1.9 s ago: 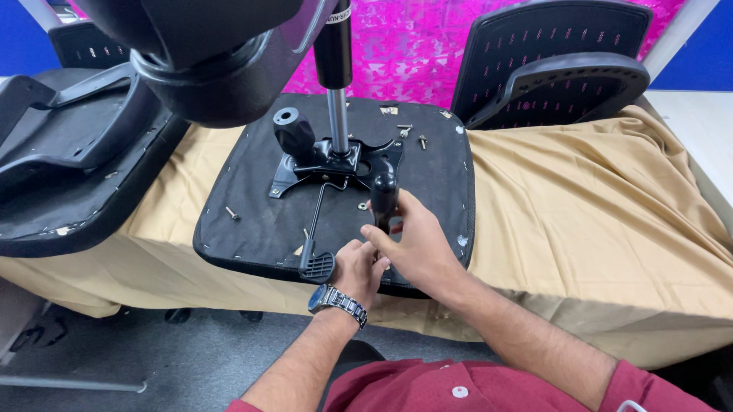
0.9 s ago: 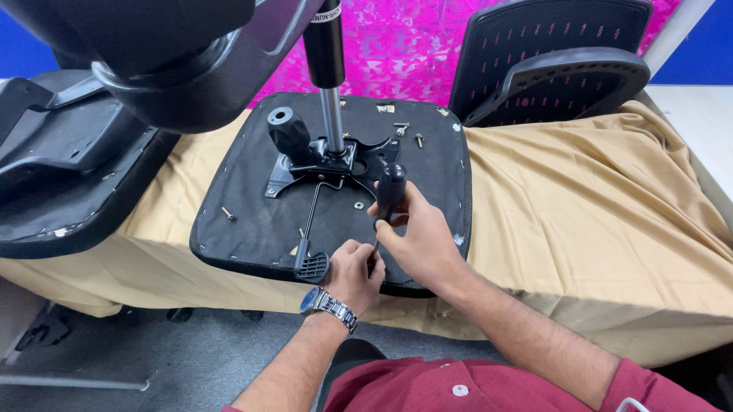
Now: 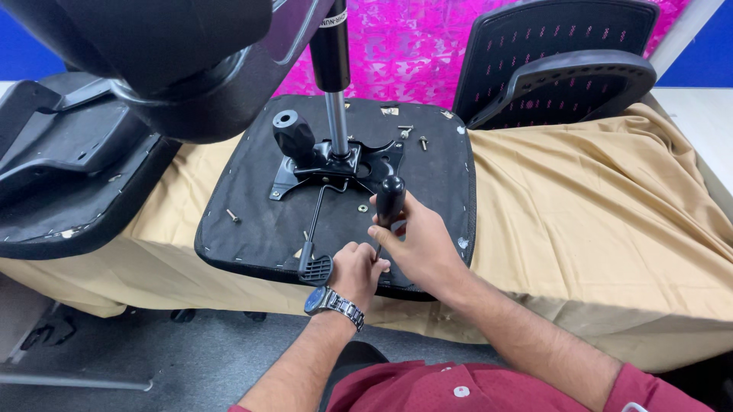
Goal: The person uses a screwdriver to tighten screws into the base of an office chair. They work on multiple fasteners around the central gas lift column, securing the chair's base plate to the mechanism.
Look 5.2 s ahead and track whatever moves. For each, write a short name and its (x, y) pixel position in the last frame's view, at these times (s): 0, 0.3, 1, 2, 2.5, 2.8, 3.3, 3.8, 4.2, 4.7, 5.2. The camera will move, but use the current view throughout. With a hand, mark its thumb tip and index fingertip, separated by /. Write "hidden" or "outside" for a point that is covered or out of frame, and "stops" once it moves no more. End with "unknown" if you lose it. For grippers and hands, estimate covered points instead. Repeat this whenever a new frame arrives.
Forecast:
right hand: (372, 230)/(376, 202) (367, 236)/(372, 210) (371, 238)/(372, 213) (381, 228)/(379, 196) (372, 233)/(380, 212) (379, 232)/(374, 209) (368, 238)/(376, 220) (373, 223)/(381, 205) (381, 220)/(383, 196) (373, 226)/(383, 196) (374, 228)/(386, 213)

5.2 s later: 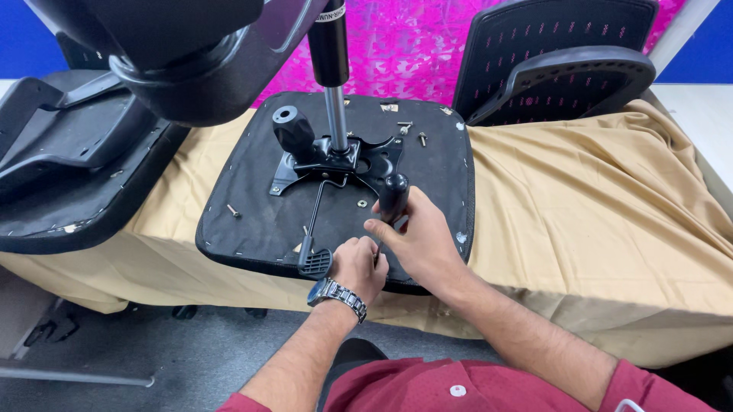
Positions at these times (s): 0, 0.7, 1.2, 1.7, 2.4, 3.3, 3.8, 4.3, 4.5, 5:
right hand: (371, 225)/(383, 211) (379, 222)/(384, 200) (374, 231)/(386, 205) (375, 227)/(386, 207) (374, 232)/(386, 215) (378, 226)/(389, 205) (383, 226)/(387, 199) (376, 229)/(384, 209) (387, 223)/(387, 194) (374, 229)/(386, 208)

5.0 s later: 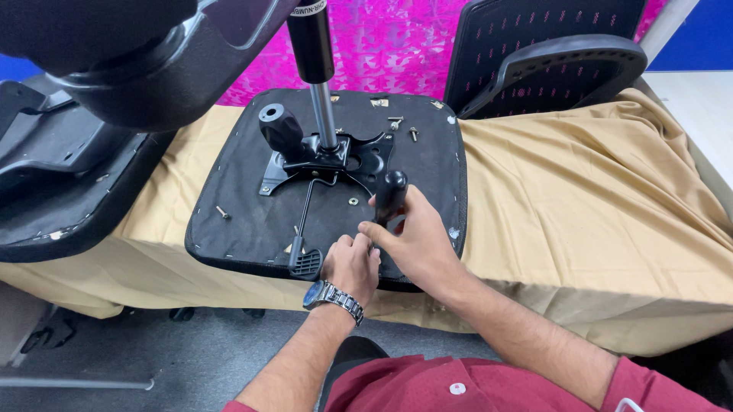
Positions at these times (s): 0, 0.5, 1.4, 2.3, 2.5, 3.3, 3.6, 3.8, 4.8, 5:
right hand: (366, 227)/(377, 205) (370, 227)/(378, 204) (376, 215)/(377, 186) (364, 222)/(378, 190) (371, 210)/(379, 173) (375, 207)/(386, 171) (376, 206)/(389, 171) (371, 210)/(385, 185) (374, 203)/(385, 170) (363, 217)/(377, 185)

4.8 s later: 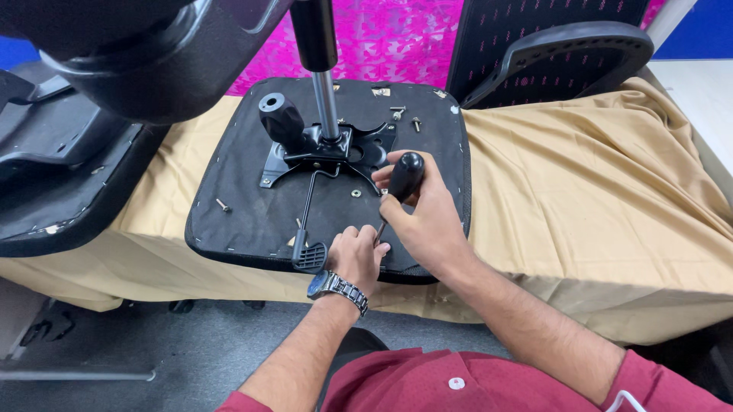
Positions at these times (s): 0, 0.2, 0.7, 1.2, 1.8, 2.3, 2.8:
black-handled screwdriver: (399, 191) (387, 195) (381, 194) (385, 199) (383, 195) (392, 196) (383, 200)
right hand: (378, 194)/(389, 160) (367, 207)/(380, 175) (375, 205)/(388, 153) (365, 211)/(379, 181) (375, 206)/(379, 178) (379, 207)/(387, 174) (369, 216)/(386, 194)

